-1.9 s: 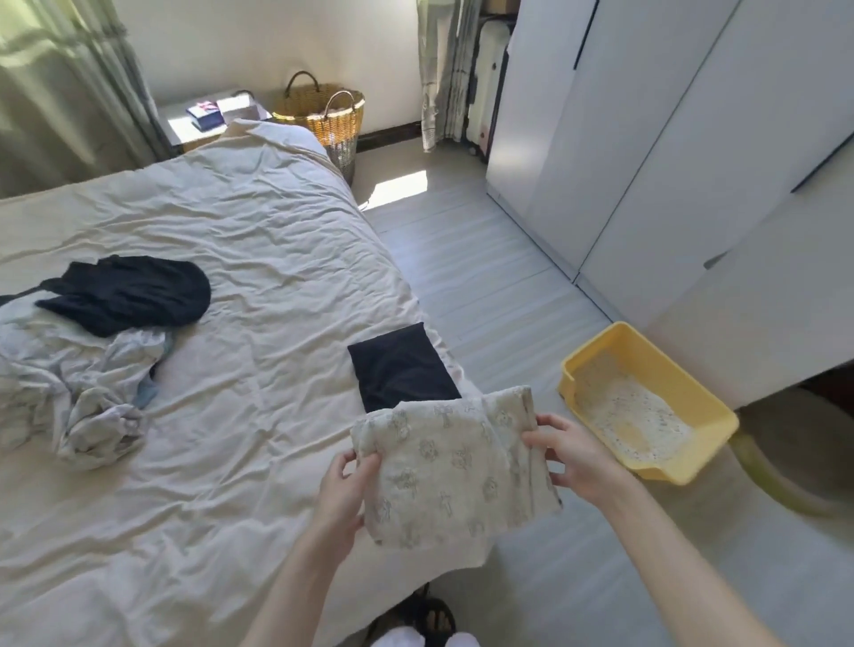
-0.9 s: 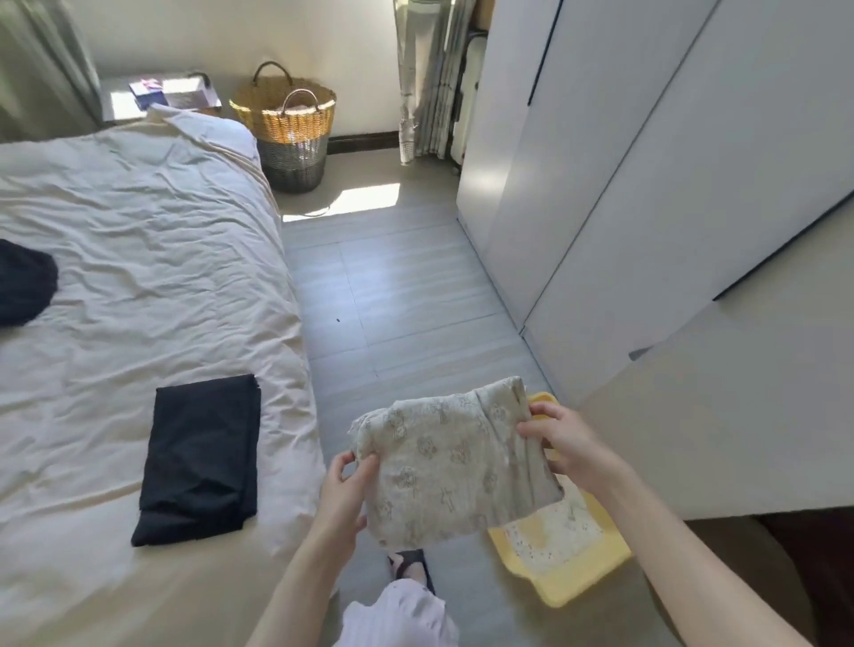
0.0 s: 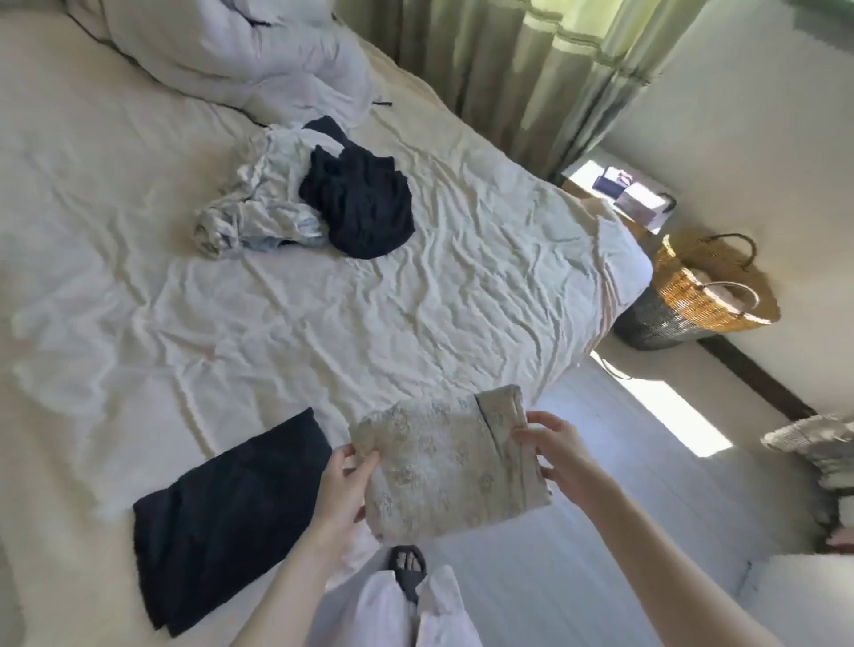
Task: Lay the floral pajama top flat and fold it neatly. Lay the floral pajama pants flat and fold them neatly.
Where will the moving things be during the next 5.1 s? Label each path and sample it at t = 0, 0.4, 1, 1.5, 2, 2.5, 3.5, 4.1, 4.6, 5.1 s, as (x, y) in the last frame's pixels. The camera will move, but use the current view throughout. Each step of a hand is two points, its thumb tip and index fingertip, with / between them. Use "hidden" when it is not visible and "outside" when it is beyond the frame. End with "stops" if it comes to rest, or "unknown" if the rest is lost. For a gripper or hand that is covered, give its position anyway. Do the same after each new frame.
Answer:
folded floral pajama pants: (448, 464) (405, 402) (389, 407) stops
floral pajama top: (260, 197) (260, 197) (260, 197) (260, 197) (260, 197) (260, 197) (260, 197) (260, 197) (271, 186) (248, 165)
left hand: (376, 448)/(369, 444) (351, 407)/(343, 414) (279, 416)/(253, 393) outside unknown
right hand: (515, 440)/(510, 424) (439, 367)/(434, 357) (378, 373)/(383, 338) outside/(11, 453) outside outside outside (17, 132)/(58, 118) (224, 194)/(244, 199) (190, 173)/(196, 174)

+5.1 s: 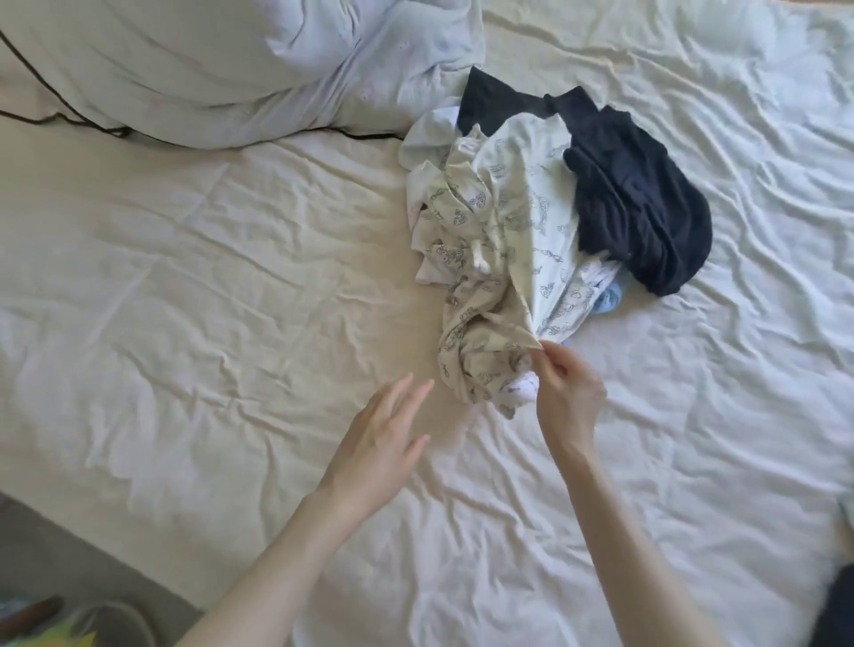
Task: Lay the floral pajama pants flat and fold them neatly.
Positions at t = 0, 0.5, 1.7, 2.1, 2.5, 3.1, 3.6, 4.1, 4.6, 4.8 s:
floral pajama top: (514, 253) (504, 276) outside outside outside outside outside outside outside outside
left hand: (429, 424)/(431, 368) (448, 424)/(448, 433) unknown
right hand: (536, 349)/(531, 340) (519, 400)/(515, 378) unknown

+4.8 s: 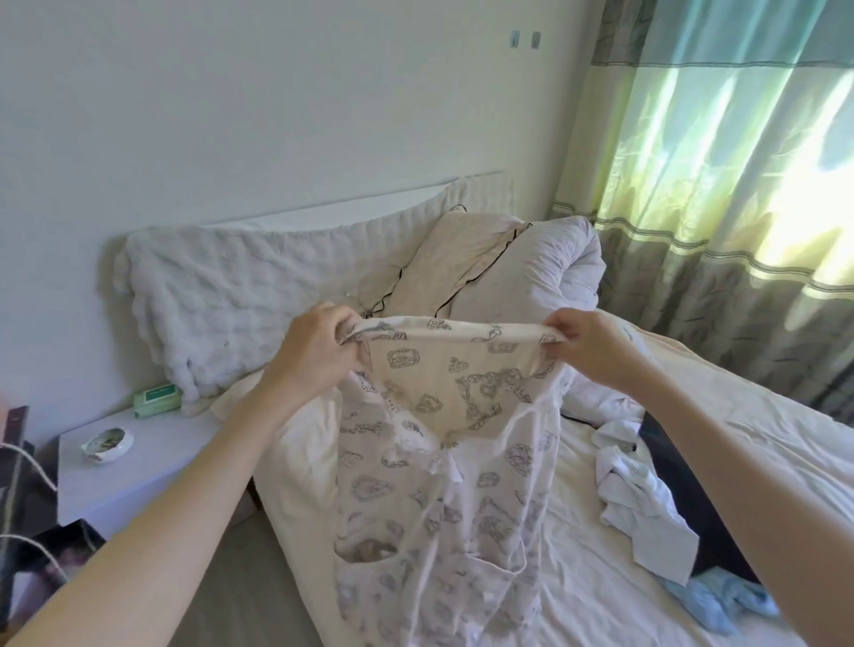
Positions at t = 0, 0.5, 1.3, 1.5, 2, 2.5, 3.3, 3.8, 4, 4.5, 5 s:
floral pajama top: (447, 480) (450, 440) (468, 620) outside outside outside outside outside outside (431, 493) (425, 480)
left hand: (346, 338)/(353, 339) (345, 308)/(340, 329) (348, 508)/(363, 439) (312, 473)/(313, 480) outside (298, 602)/(284, 603) (288, 622)/(284, 570) (259, 615)/(258, 633) (242, 516)/(228, 537) (366, 353)/(366, 351) (392, 384)/(389, 383)
right hand: (543, 341)/(537, 338) (543, 313)/(556, 332) (620, 483)/(573, 423) (622, 488)/(601, 482) (607, 538)/(590, 522) (608, 533)/(613, 532) (634, 533)/(623, 525) (701, 573)/(702, 593) (700, 494)/(709, 525) (496, 358)/(505, 364) (462, 393)/(466, 400)

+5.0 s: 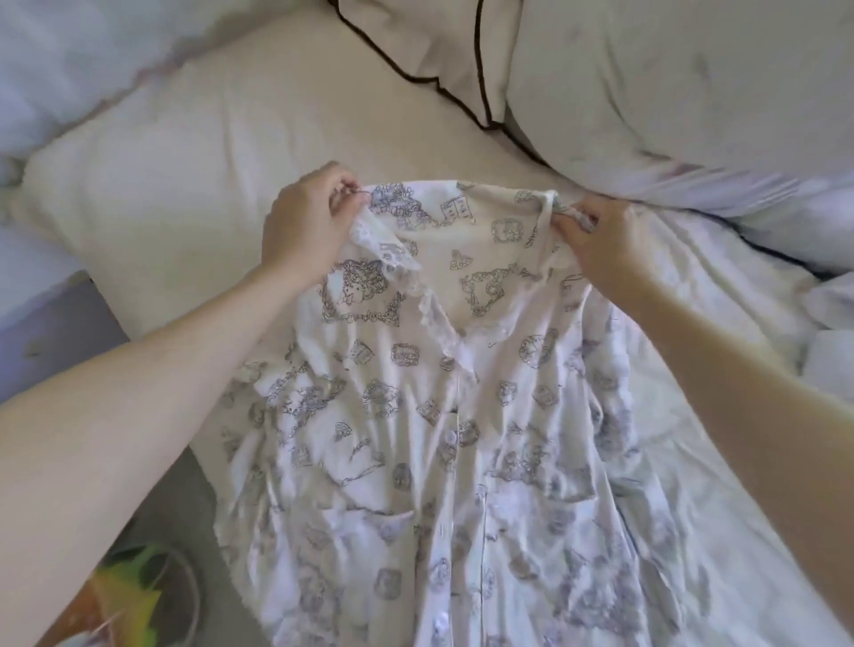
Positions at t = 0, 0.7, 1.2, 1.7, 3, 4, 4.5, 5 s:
floral pajama top: (451, 434) (453, 453) (447, 475) (443, 495) (422, 511) (391, 481) (364, 463) (362, 473)
left hand: (364, 187)/(356, 181) (306, 348)/(291, 320) (288, 568)/(249, 533) (233, 625)/(239, 634) (218, 494)/(218, 504) (205, 370)/(212, 357) (60, 327)/(55, 333) (91, 361)/(92, 361)
right hand: (557, 212)/(564, 229) (476, 516)/(488, 486) outside/(574, 621) outside (322, 589)/(334, 528) (261, 420)/(242, 379) (256, 410)/(241, 393) (218, 434)/(217, 404)

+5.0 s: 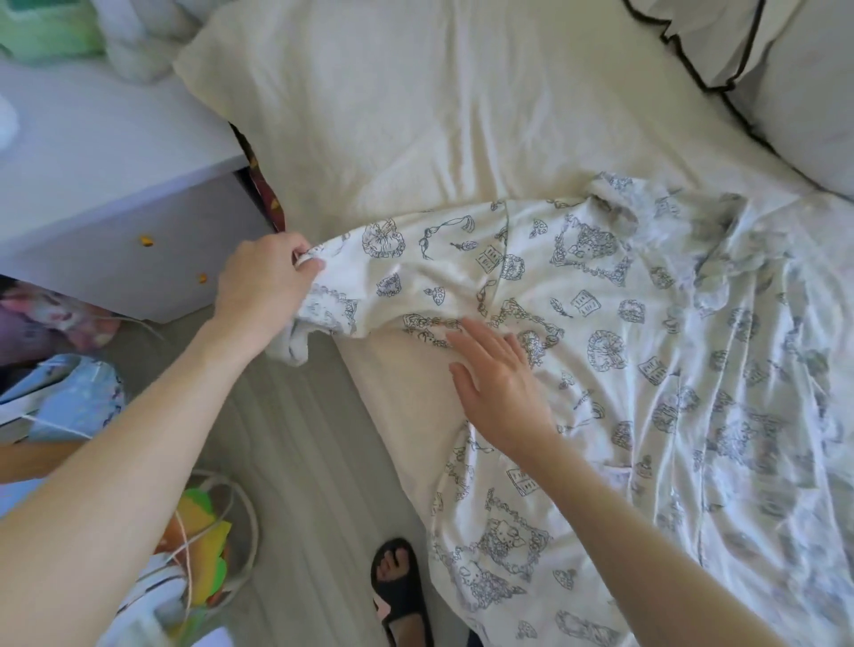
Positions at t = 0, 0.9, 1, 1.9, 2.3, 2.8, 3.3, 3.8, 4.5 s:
floral pajama top: (640, 420) (668, 441) (691, 450) (658, 436) (668, 457) (656, 425) (647, 402) (658, 406) (641, 422)
left hand: (318, 251)/(309, 252) (552, 497)/(540, 492) (633, 524)/(628, 511) (724, 639)/(728, 606) (519, 435)/(519, 417) (505, 347)/(505, 352) (485, 329)/(474, 334) (472, 407)/(456, 410) (627, 545)/(630, 496)
right hand: (455, 356)/(445, 324) (664, 514)/(634, 507) (729, 534)/(680, 529) (828, 597)/(839, 602) (723, 417)/(731, 388) (546, 226)/(560, 246) (555, 206)/(560, 194) (554, 403)/(552, 358) (838, 586)/(848, 562)

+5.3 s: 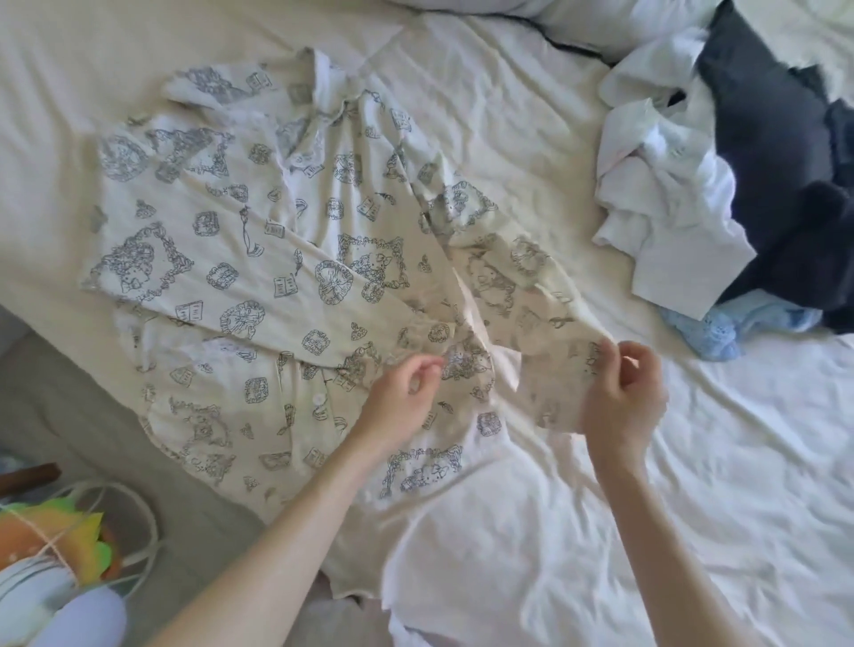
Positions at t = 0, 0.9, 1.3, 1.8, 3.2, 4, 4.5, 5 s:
floral pajama top: (300, 287) (288, 288) (287, 293) (295, 278) (308, 271) (281, 264) (283, 269) (289, 271)
left hand: (441, 363)/(452, 358) (229, 368)/(234, 354) (321, 252)/(308, 240) (323, 146)/(316, 154) (352, 152)/(349, 133) (186, 299)/(191, 310) (200, 323)/(195, 328) (155, 312)/(172, 335)
right hand: (610, 339)/(608, 349) (384, 292)/(374, 302) (387, 225)/(379, 228) (413, 228)/(403, 232) (409, 233)/(408, 232) (329, 325)/(316, 328) (248, 315)/(252, 324) (228, 339)/(239, 338)

